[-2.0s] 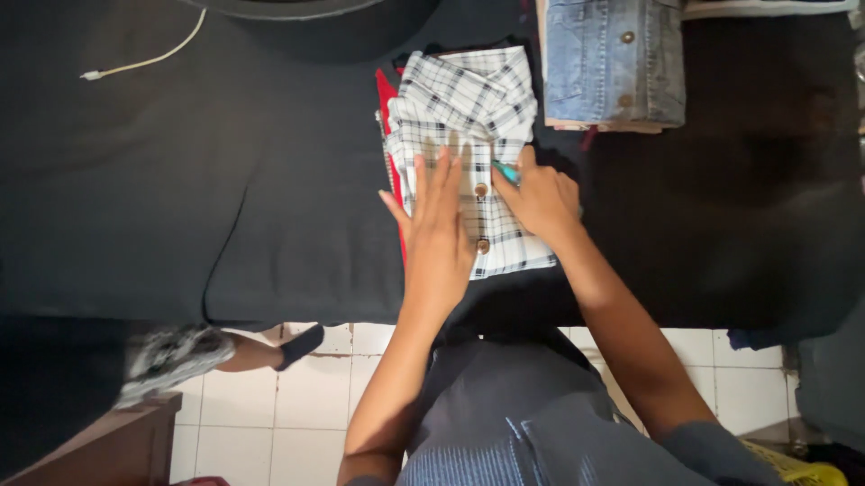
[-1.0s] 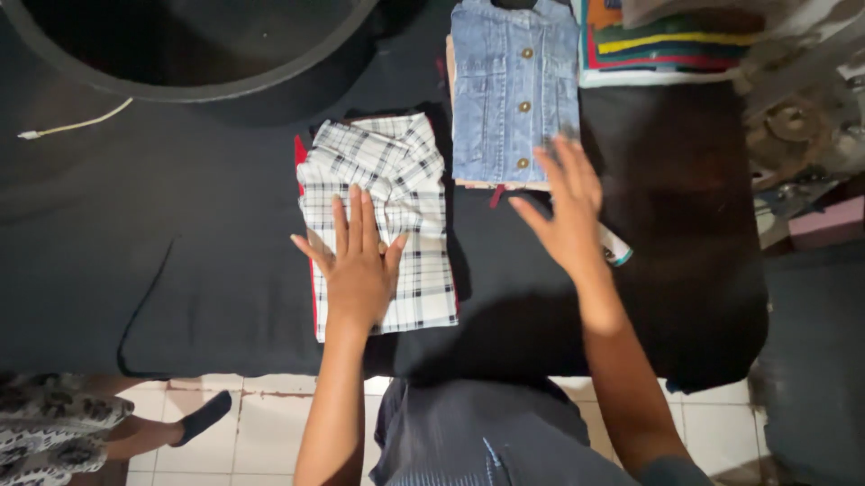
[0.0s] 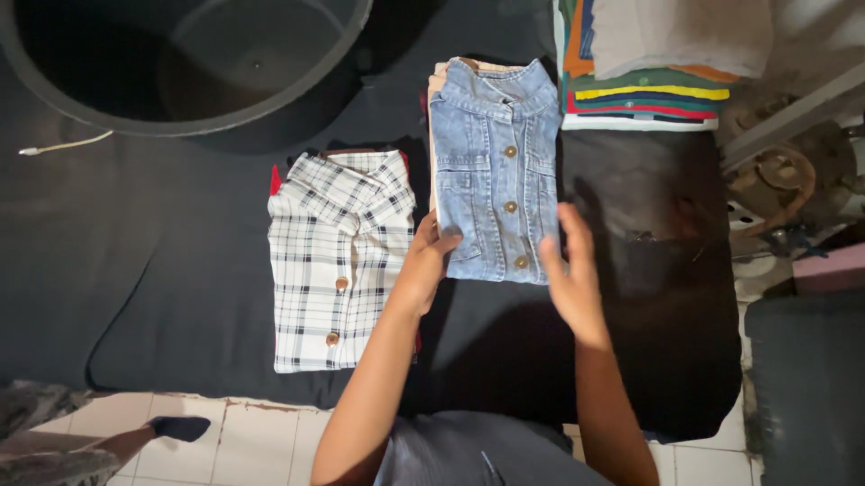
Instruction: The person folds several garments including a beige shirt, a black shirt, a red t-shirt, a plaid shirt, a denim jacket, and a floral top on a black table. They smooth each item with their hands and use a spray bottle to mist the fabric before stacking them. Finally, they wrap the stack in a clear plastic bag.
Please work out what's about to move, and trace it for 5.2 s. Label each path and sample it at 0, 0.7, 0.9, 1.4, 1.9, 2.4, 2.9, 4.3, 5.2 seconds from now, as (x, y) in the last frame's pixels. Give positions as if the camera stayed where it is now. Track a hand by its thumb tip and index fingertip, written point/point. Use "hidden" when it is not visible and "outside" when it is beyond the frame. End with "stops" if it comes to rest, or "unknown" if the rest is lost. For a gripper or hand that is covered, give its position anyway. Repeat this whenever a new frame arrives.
small turquoise spray bottle: (532, 325) (532, 325) (532, 325) (532, 325) (532, 325) (532, 325) (532, 325) (539, 264) (417, 255)
folded blue denim jacket: (496, 173) (498, 174) (503, 172) (506, 171) (389, 206) (384, 246) (351, 246) stops
left hand: (458, 234)/(452, 204) (464, 209)/(448, 187) (465, 201)/(449, 176) (427, 146)/(433, 131) (321, 204)/(301, 154) (350, 286)/(336, 245) (328, 296)/(292, 263) (397, 235)/(372, 197) (362, 237)/(338, 203)
right hand: (540, 245)/(555, 211) (549, 213)/(545, 210) (566, 205)/(555, 196) (602, 147)/(570, 134) (479, 223)/(468, 176) (451, 264)/(452, 231) (464, 269)/(481, 239) (532, 260)/(539, 231) (398, 240)/(387, 212)

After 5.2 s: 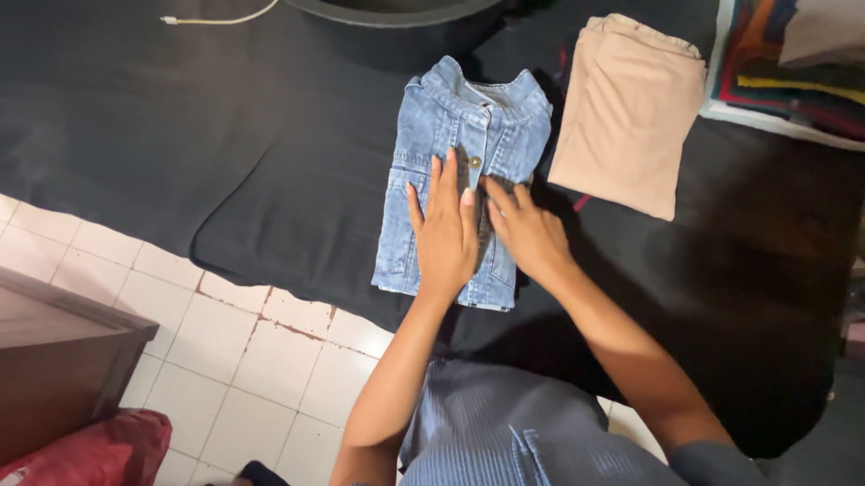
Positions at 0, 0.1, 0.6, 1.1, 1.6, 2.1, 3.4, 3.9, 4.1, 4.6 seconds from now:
small turquoise spray bottle: (524, 220) (517, 200) (513, 169) (496, 211) (506, 250) (526, 208) (572, 224) (618, 282) stops
left hand: (468, 191)/(449, 153) (466, 192)/(447, 153) (411, 194)/(411, 157) (368, 219)/(378, 184) (381, 213)/(399, 187) (470, 223)/(457, 189) (469, 221)/(456, 185) (553, 199)/(545, 164) (573, 207)/(569, 171) (526, 161)/(536, 164)
right hand: (488, 206)/(484, 176) (500, 198)/(497, 164) (503, 170)/(491, 137) (477, 227)/(455, 200) (482, 268)/(461, 237) (505, 201)/(523, 154) (547, 231)/(542, 208) (587, 200)/(613, 156) (579, 185)/(584, 143) (601, 207)/(594, 177)

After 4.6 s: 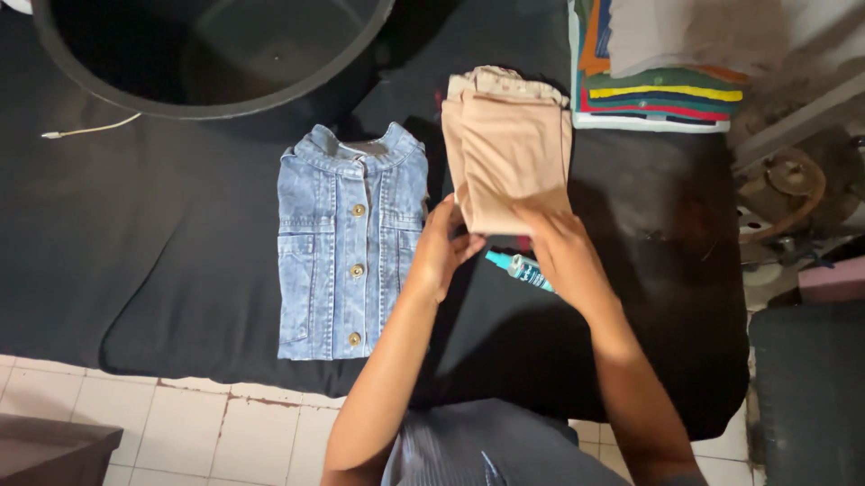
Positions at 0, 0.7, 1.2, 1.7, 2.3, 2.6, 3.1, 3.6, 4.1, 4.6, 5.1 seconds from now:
folded beige shirt: (511, 159) (506, 187) (505, 196) (452, 183) (407, 251) (417, 242) (422, 224) stops
floral top with maroon ribbons: (507, 81) (507, 81) (507, 81) (507, 81) (507, 81) (507, 81) (507, 81) (507, 81) (507, 81) (507, 81) (588, 76)
left hand: (451, 201)/(467, 196) (476, 190)/(458, 178) (444, 158)/(452, 140) (396, 165)/(394, 148) (376, 283)/(364, 252) (369, 286)/(355, 257) (428, 225)/(407, 182) (429, 204)/(414, 162) (545, 158)/(520, 116) (534, 122)/(504, 99) (531, 161)/(502, 139)
right hand: (532, 234)/(518, 207) (569, 202)/(558, 197) (582, 158)/(561, 134) (531, 141)/(515, 120) (469, 282)/(460, 253) (478, 289)/(473, 260) (430, 227)/(430, 186) (480, 203)/(485, 160) (560, 143)/(593, 109) (575, 127)/(579, 94) (598, 169)/(608, 152)

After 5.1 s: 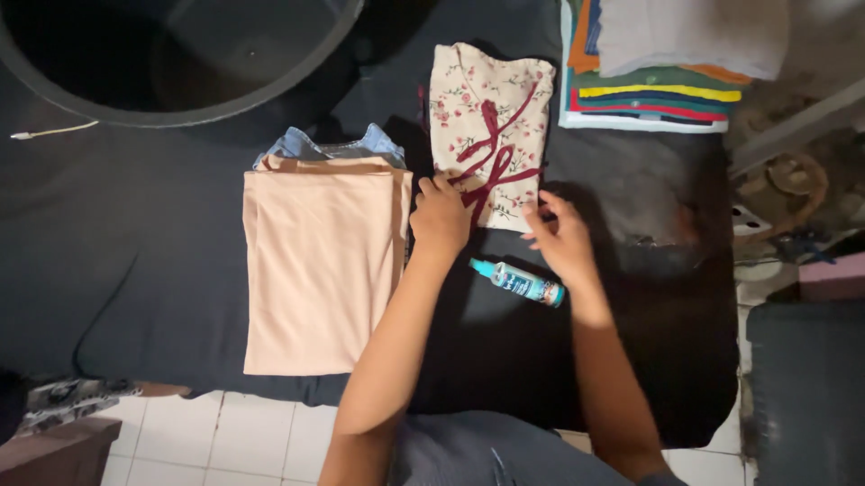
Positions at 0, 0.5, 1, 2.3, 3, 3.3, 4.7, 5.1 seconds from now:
small turquoise spray bottle: (520, 282) (520, 282) (520, 282) (520, 282) (520, 282) (520, 282) (429, 273) (433, 259)
floral top with maroon ribbons: (489, 138) (501, 196) (495, 254) (257, 351) (265, 354) stops
left hand: (467, 205)/(438, 183) (470, 195)/(444, 205) (466, 208)/(475, 190) (285, 300)/(234, 280) (324, 287)/(301, 247) (345, 270)/(318, 233) (343, 249)/(320, 211) (347, 250)/(320, 210)
right hand: (529, 213)/(541, 196) (538, 253)/(537, 227) (550, 237)/(549, 217) (416, 278)/(425, 234) (378, 281)/(390, 233) (358, 270)/(354, 232) (391, 264)/(412, 260) (403, 246)/(422, 244)

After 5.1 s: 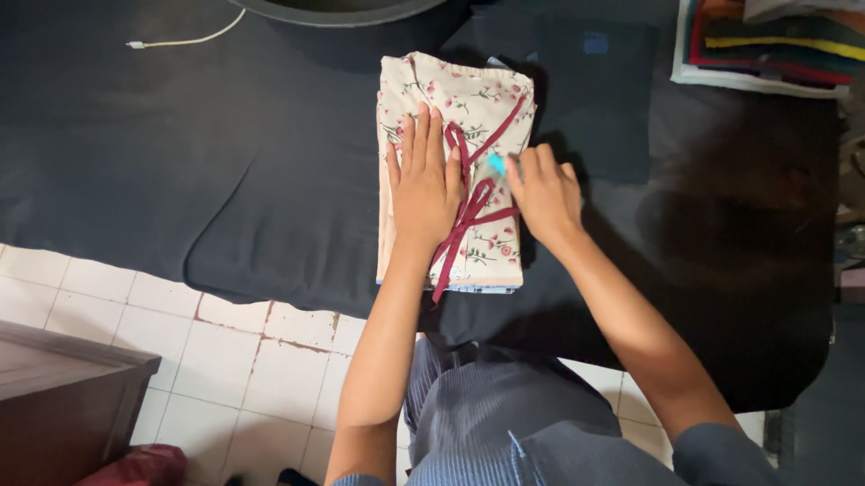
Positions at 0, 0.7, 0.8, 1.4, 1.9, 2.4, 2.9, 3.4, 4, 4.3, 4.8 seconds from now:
small turquoise spray bottle: (531, 182) (533, 151) (537, 139) (546, 149) (532, 146) (515, 137) (523, 107) (531, 162) (612, 215) (653, 236) (653, 236)
left hand: (454, 156)/(432, 113) (458, 155)/(434, 111) (457, 154)/(430, 111) (419, 134)/(406, 97) (400, 149)/(407, 122) (400, 150)/(408, 123) (406, 151)/(412, 127) (436, 158)/(428, 125) (485, 183)/(437, 139) (469, 199)/(416, 166) (473, 205)/(413, 175)
right hand: (504, 165)/(522, 165) (501, 137)/(522, 144) (504, 127)/(516, 132) (535, 100)/(532, 139) (467, 157)/(515, 144) (449, 151)/(504, 124) (461, 120)/(518, 55) (497, 171)/(534, 86) (561, 193)/(583, 150) (462, 173)/(468, 124) (414, 160)/(402, 131)

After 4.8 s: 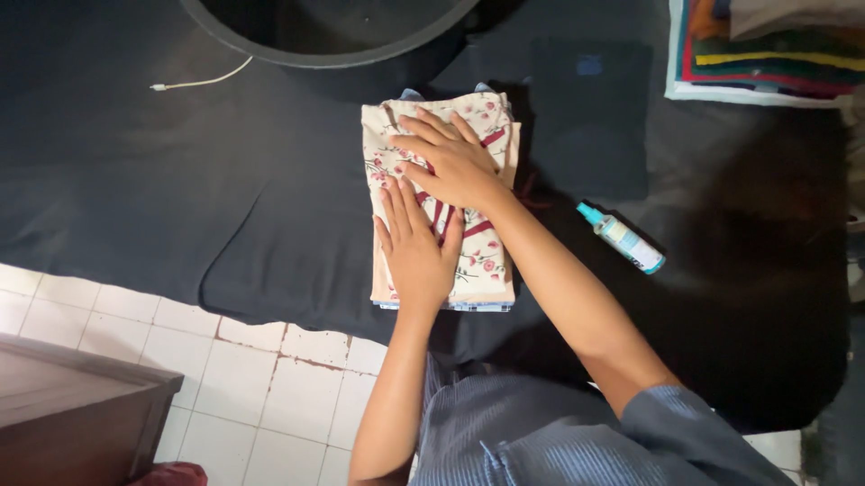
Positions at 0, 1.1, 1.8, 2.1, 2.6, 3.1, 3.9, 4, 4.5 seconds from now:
folded black t-shirt: (589, 119) (589, 119) (608, 214) (636, 247) (596, 175) (474, 196) (482, 193) stops
left hand: (460, 215)/(402, 184) (569, 228)/(570, 222) (595, 240)/(566, 204) (613, 257)/(591, 212) (533, 209)/(496, 134) (430, 199)/(396, 146) (429, 187)/(388, 147) (451, 178)/(420, 139) (454, 184)/(436, 150)
right hand: (404, 168)/(392, 140) (621, 196)/(615, 171) (673, 230)/(658, 228) (699, 238)/(685, 224) (668, 181)/(666, 145) (540, 221)/(548, 178) (549, 213)/(575, 168) (543, 201)/(572, 153) (475, 215)/(487, 170)

